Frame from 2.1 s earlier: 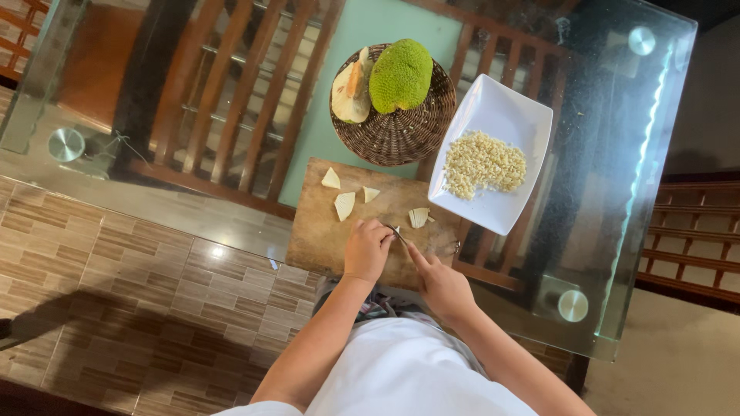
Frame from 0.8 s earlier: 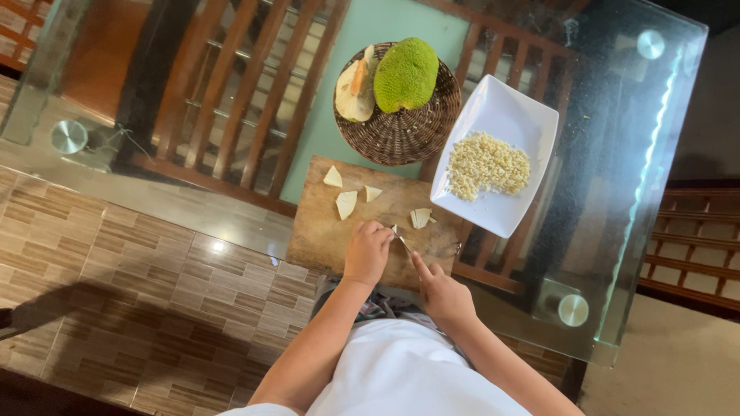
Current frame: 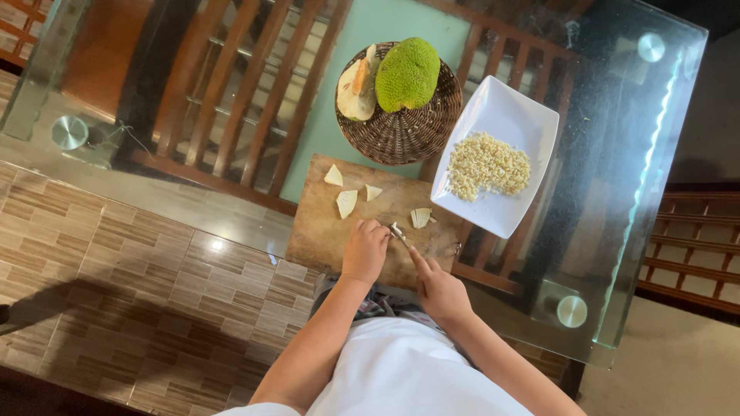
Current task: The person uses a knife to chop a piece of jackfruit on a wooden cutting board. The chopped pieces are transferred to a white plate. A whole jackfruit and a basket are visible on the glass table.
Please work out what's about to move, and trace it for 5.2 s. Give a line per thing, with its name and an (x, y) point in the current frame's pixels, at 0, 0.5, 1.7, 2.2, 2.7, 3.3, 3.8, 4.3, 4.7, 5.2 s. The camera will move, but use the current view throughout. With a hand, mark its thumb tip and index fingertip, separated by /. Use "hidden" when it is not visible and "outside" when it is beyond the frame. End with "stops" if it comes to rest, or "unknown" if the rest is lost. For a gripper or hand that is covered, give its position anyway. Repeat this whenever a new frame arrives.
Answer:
small kitchen knife with black handle: (406, 244) (400, 242) (430, 236) (438, 245) (439, 248) (428, 243) (425, 246) (422, 244) (418, 239) (420, 245)
small bunch of chopped jackfruit bits: (394, 229) (398, 231) hidden hidden hidden (425, 225) stops
left hand: (389, 237)/(389, 235) (389, 237)/(389, 236) (410, 221)/(417, 214) (417, 224)/(425, 219) (414, 228)/(423, 221) (416, 231)/(416, 228) (412, 227)/(410, 229) (410, 231)/(409, 227) stops
right hand: (420, 282)/(412, 245) (414, 279)/(404, 241) (435, 275)/(436, 241) (441, 273)/(442, 242) (443, 272)/(445, 241) (434, 277)/(433, 244) (430, 284)/(430, 248) (428, 283)/(425, 243) (426, 279)/(420, 237) (425, 282)/(425, 246)

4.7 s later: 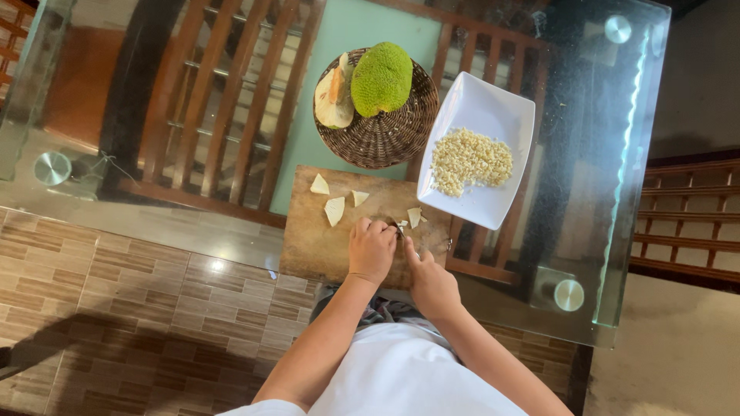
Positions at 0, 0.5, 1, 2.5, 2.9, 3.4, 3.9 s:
small kitchen knife with black handle: (407, 240) (409, 246) (410, 249) (411, 253) (402, 245) (429, 237) (427, 237)
left hand: (396, 236)/(395, 230) (393, 235)/(394, 231) (394, 235)/(392, 236) (386, 231)/(386, 230) (382, 223)/(382, 220) (408, 218)/(413, 209) (409, 220)/(411, 213)
right hand: (419, 279)/(409, 238) (418, 282)/(415, 246) (420, 283)/(417, 251) (421, 289)/(417, 257) (409, 274)/(407, 242) (432, 270)/(432, 236) (435, 271)/(431, 237)

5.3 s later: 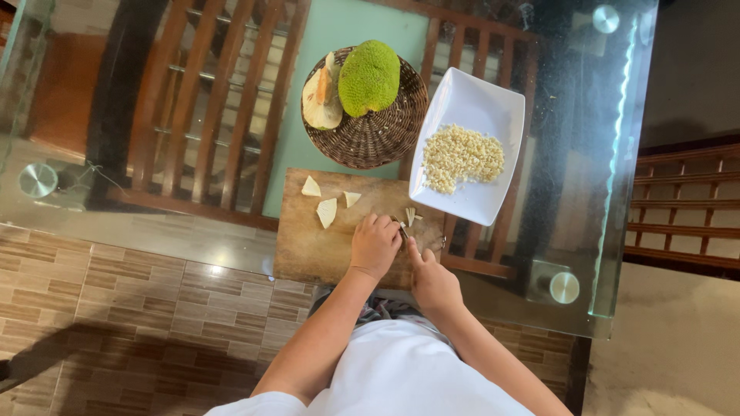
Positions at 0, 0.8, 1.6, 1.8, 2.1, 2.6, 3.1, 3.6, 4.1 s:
small kitchen knife with black handle: (408, 239) (404, 238) (400, 238) (407, 251) (404, 247) (402, 251) (410, 240) (432, 248) (426, 240)
left hand: (398, 232)/(398, 229) (392, 235)/(392, 229) (390, 233)/(391, 232) (393, 234)/(388, 235) (391, 235)/(391, 234) (386, 233)/(384, 233) (379, 221)/(385, 214) (403, 219)/(414, 211) (406, 220)/(405, 220)
right hand: (418, 276)/(412, 239) (412, 274)/(407, 238) (409, 273)/(404, 236) (416, 285)/(413, 250) (414, 281)/(410, 247) (416, 288)/(407, 250) (418, 272)/(415, 240) (433, 279)/(436, 247) (427, 268)/(429, 236)

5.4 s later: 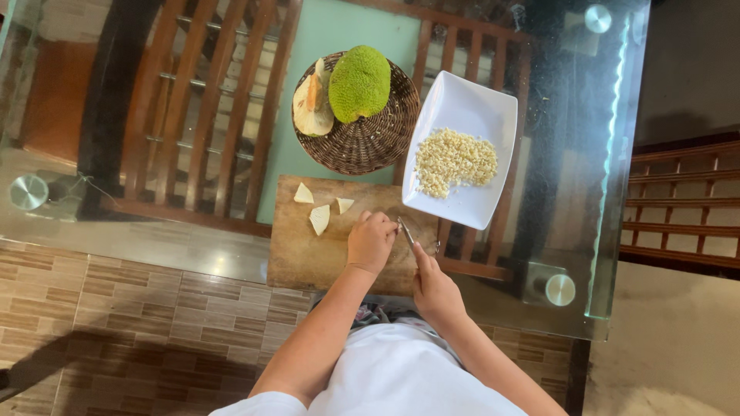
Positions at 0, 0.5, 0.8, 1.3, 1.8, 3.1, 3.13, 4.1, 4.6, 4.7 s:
small kitchen knife with black handle: (413, 246) (406, 237) (412, 244) (399, 235) (403, 243) (397, 246) (398, 248) (415, 239) (396, 250) (398, 253)
left hand: (395, 230)/(396, 230) (395, 229)/(394, 229) (389, 233)/(393, 227) (388, 233)/(391, 231) (388, 232)/(388, 232) (384, 232)/(381, 233) (382, 231)/(379, 232) (372, 255)/(355, 224) (387, 249)/(384, 226) (388, 244)/(387, 228)
right hand: (418, 276)/(417, 243) (409, 270)/(410, 237) (419, 279)/(416, 245) (404, 268)/(403, 235) (409, 276)/(407, 243) (406, 278)/(402, 244) (408, 280)/(403, 247) (416, 263)/(419, 235) (401, 276)/(400, 247) (400, 274)/(399, 247)

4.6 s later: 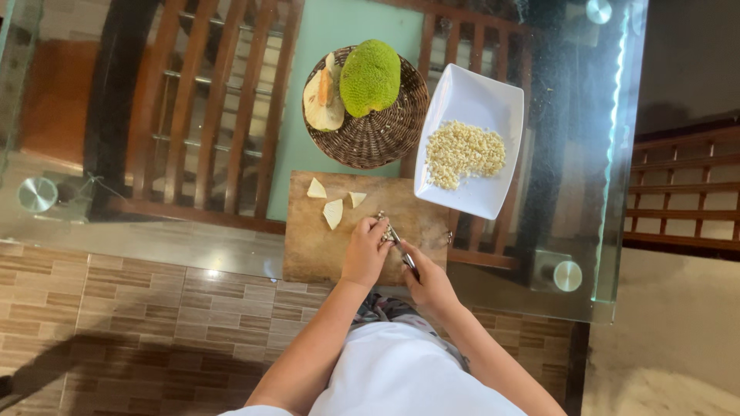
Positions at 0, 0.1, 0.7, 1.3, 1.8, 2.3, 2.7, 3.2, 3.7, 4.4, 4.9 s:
small kitchen knife with black handle: (400, 245) (402, 248) (447, 220) (468, 206) (457, 210) (408, 220) (418, 244) (410, 250) (493, 216) (419, 229) (410, 241)
large pale jackfruit wedge: (333, 213) (333, 213) (333, 213) (333, 213) (333, 213) (333, 213) (333, 213) (333, 213) (333, 213) (332, 210) (363, 213)
small bunch of chopped jackfruit bits: (388, 233) (393, 232) (435, 197) (451, 169) (449, 181) stops
left hand: (391, 244)/(387, 221) (392, 239)/(390, 223) (436, 205)/(435, 189) (461, 173)/(462, 168) (428, 175)/(425, 176) (378, 220)/(383, 210) (385, 244)/(383, 224) (397, 228)/(395, 224) (458, 178)/(468, 163) (339, 217)/(331, 203) (364, 222)/(364, 210)
right hand: (406, 270)/(404, 242) (405, 268)/(403, 242) (444, 240)/(448, 212) (467, 214)/(468, 194) (460, 234)/(462, 209) (424, 242)/(409, 214) (428, 265)/(421, 236) (416, 266)/(411, 240) (490, 235)/(499, 213) (418, 244)/(419, 234) (410, 255)/(413, 240)

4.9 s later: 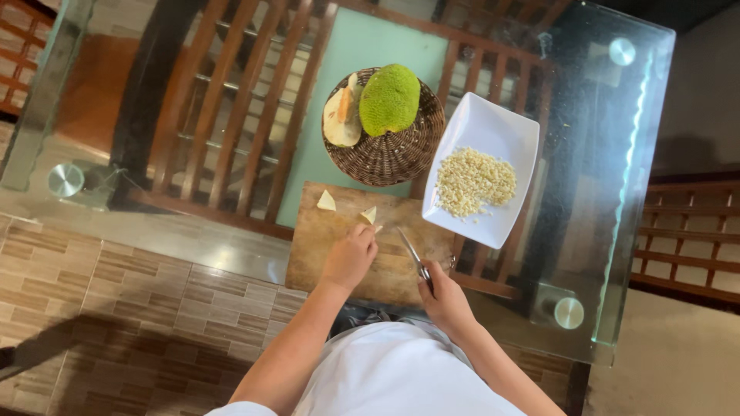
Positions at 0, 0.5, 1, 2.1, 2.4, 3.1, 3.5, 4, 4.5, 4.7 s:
small kitchen knife with black handle: (420, 265) (418, 248) (418, 250) (419, 258) (412, 249) (410, 249) (411, 252) (418, 261) (413, 262) (416, 256)
large pale jackfruit wedge: (375, 231) (406, 238) stops
left hand: (375, 241)/(376, 229) (403, 239)/(404, 235) (402, 245)/(408, 233) (398, 245)/(402, 233) (397, 246)/(402, 236) (398, 247)/(401, 238) (400, 242)/(399, 240) stops
right hand: (419, 280)/(422, 264) (424, 280)/(421, 247) (422, 286)/(422, 252) (428, 291)/(425, 258) (418, 281)/(416, 248) (418, 283)/(414, 250) (419, 285)/(417, 253) (425, 295)/(423, 261) (423, 297)/(418, 262) (425, 290)/(420, 257)

